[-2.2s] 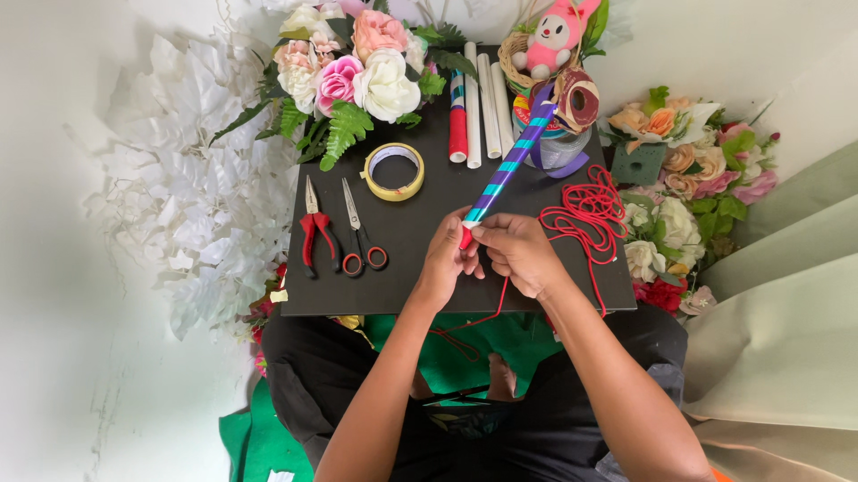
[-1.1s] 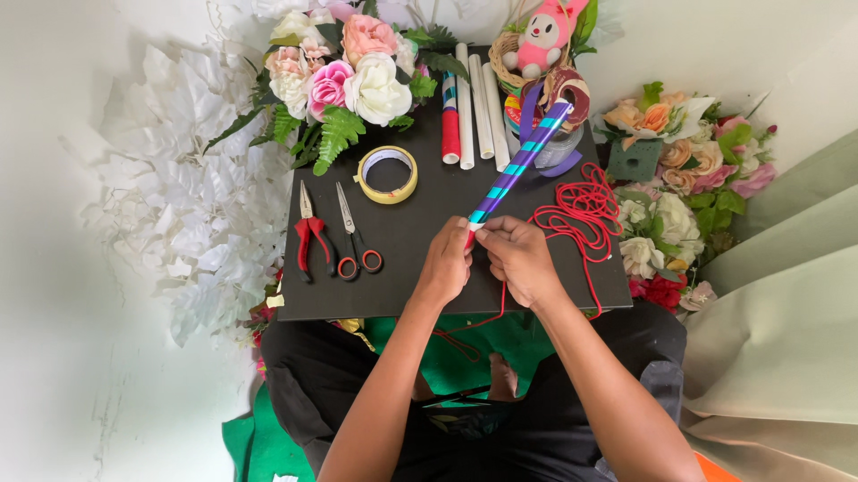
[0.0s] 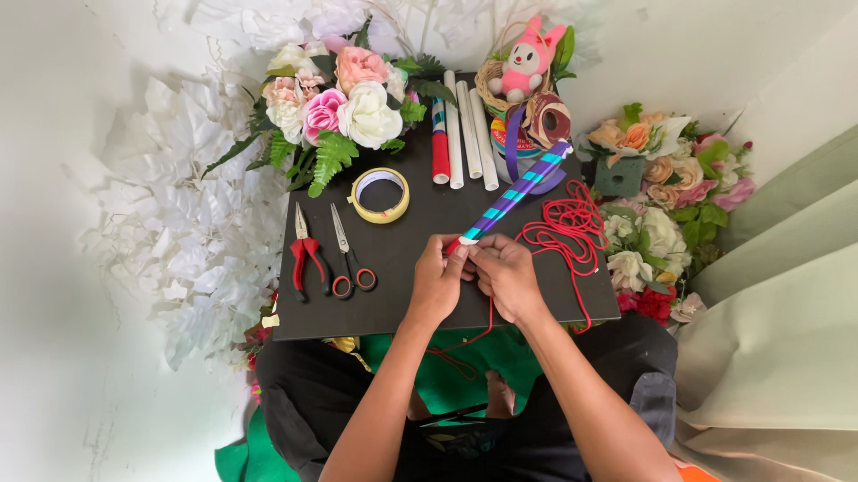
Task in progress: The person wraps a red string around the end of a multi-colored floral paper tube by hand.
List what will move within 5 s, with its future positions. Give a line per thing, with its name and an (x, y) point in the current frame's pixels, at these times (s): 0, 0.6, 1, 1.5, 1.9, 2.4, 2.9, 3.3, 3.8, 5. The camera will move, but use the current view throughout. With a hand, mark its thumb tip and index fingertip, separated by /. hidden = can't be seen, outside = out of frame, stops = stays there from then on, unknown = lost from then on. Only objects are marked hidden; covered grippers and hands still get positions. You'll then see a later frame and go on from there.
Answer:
purple and teal striped paper tube: (511, 197) (508, 192) (513, 201) (512, 203) (514, 206) (517, 205) (516, 205) (518, 205) (524, 201) (526, 214)
left hand: (462, 244)/(463, 240) (454, 243)/(466, 243) (444, 240)/(465, 233) (443, 240)/(459, 228) (454, 249)/(457, 238) (446, 243)/(456, 233) (452, 240)/(463, 233) (444, 242)/(464, 234) (451, 236)/(464, 260) (450, 233)/(463, 267)
right hand: (470, 251)/(470, 248) (470, 251)/(469, 248) (462, 252)/(466, 250) (466, 249)/(463, 255) (465, 248)/(463, 255) (463, 251)/(461, 251) (462, 251)/(462, 252) (463, 258)/(464, 261) (468, 252)/(469, 258) (464, 256)/(474, 267)

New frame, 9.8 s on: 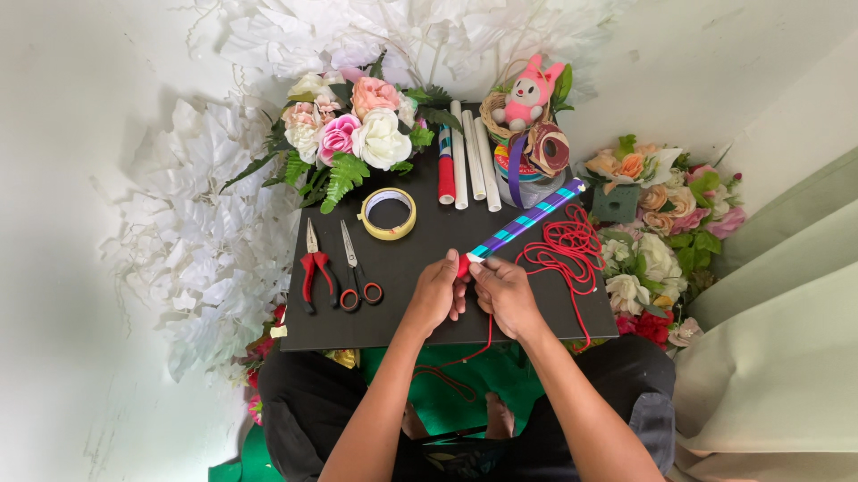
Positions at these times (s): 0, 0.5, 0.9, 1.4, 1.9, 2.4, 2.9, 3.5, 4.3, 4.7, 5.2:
purple and teal striped paper tube: (520, 224) (517, 219) (514, 218) (519, 221) (518, 221) (524, 223) (518, 219) (510, 194) stops
left hand: (453, 249)/(470, 281) (454, 251)/(470, 280) (452, 251)/(470, 279) (456, 254)/(471, 278) (452, 252)/(471, 277) (458, 254)/(470, 281) (452, 248)/(470, 275) (442, 223)/(456, 249) stops
right hand: (473, 266)/(473, 277) (472, 265)/(467, 273) (472, 266)/(465, 272) (472, 266)/(466, 272) (471, 268)/(464, 273) (473, 266)/(468, 273) (470, 262)/(467, 267) (459, 233)/(457, 240) stops

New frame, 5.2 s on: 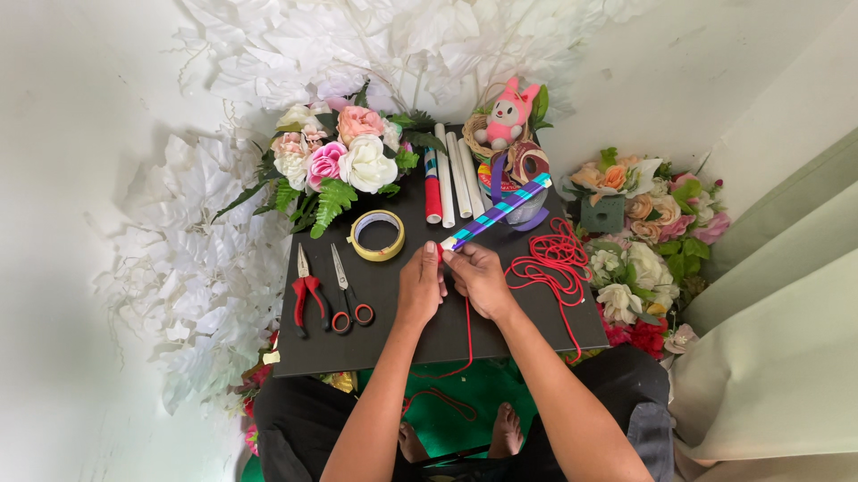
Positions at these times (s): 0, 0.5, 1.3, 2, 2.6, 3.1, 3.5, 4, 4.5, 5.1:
left hand: (427, 242)/(443, 268) (427, 249)/(442, 266) (433, 249)/(444, 271) (429, 247)/(443, 268) (435, 244)/(443, 270) (419, 247)/(424, 237) (435, 258)/(440, 237) (437, 255)/(437, 238) (430, 255)/(432, 241) (427, 256)/(434, 237)

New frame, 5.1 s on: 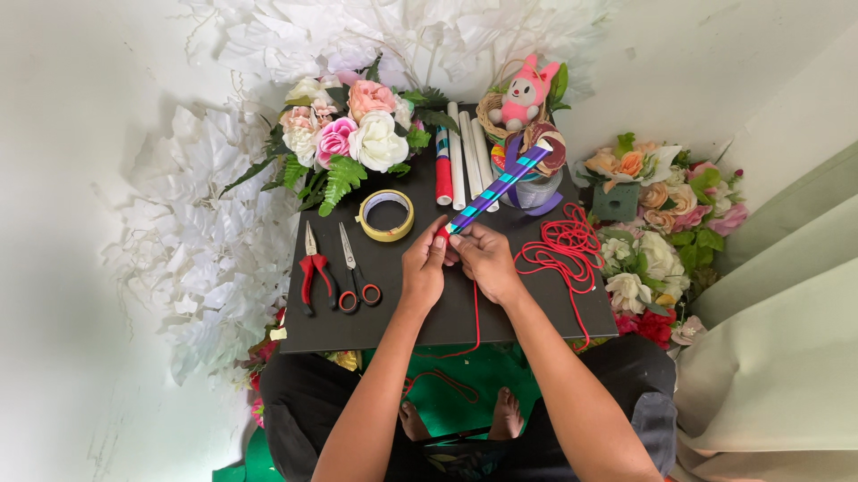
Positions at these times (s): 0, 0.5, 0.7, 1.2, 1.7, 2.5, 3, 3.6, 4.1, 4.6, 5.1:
purple and teal striped paper tube: (495, 191) (497, 197) (491, 195) (485, 189) (487, 190) (493, 196) (481, 187) (476, 184) (478, 184) (484, 190) (487, 196)
left hand: (437, 237)/(444, 218) (435, 238)/(438, 216) (434, 235)/(440, 217) (432, 232)/(438, 216) (433, 234)/(438, 216) (435, 232)/(443, 217) (427, 233)/(436, 217) (421, 234)/(433, 219) stops

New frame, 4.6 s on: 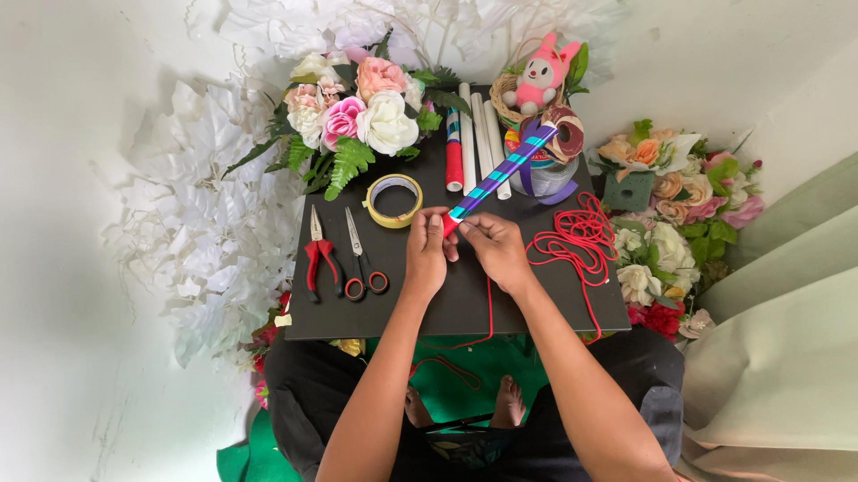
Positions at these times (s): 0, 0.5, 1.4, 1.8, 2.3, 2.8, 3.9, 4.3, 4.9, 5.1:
left hand: (432, 217)/(444, 210) (431, 215)/(448, 213) (464, 225)/(451, 200) (466, 223)/(457, 204) (459, 223)/(454, 208) (442, 224)/(441, 202) (450, 223)/(453, 216) (443, 221)/(445, 213) (458, 225)/(457, 216) (447, 221)/(454, 214)

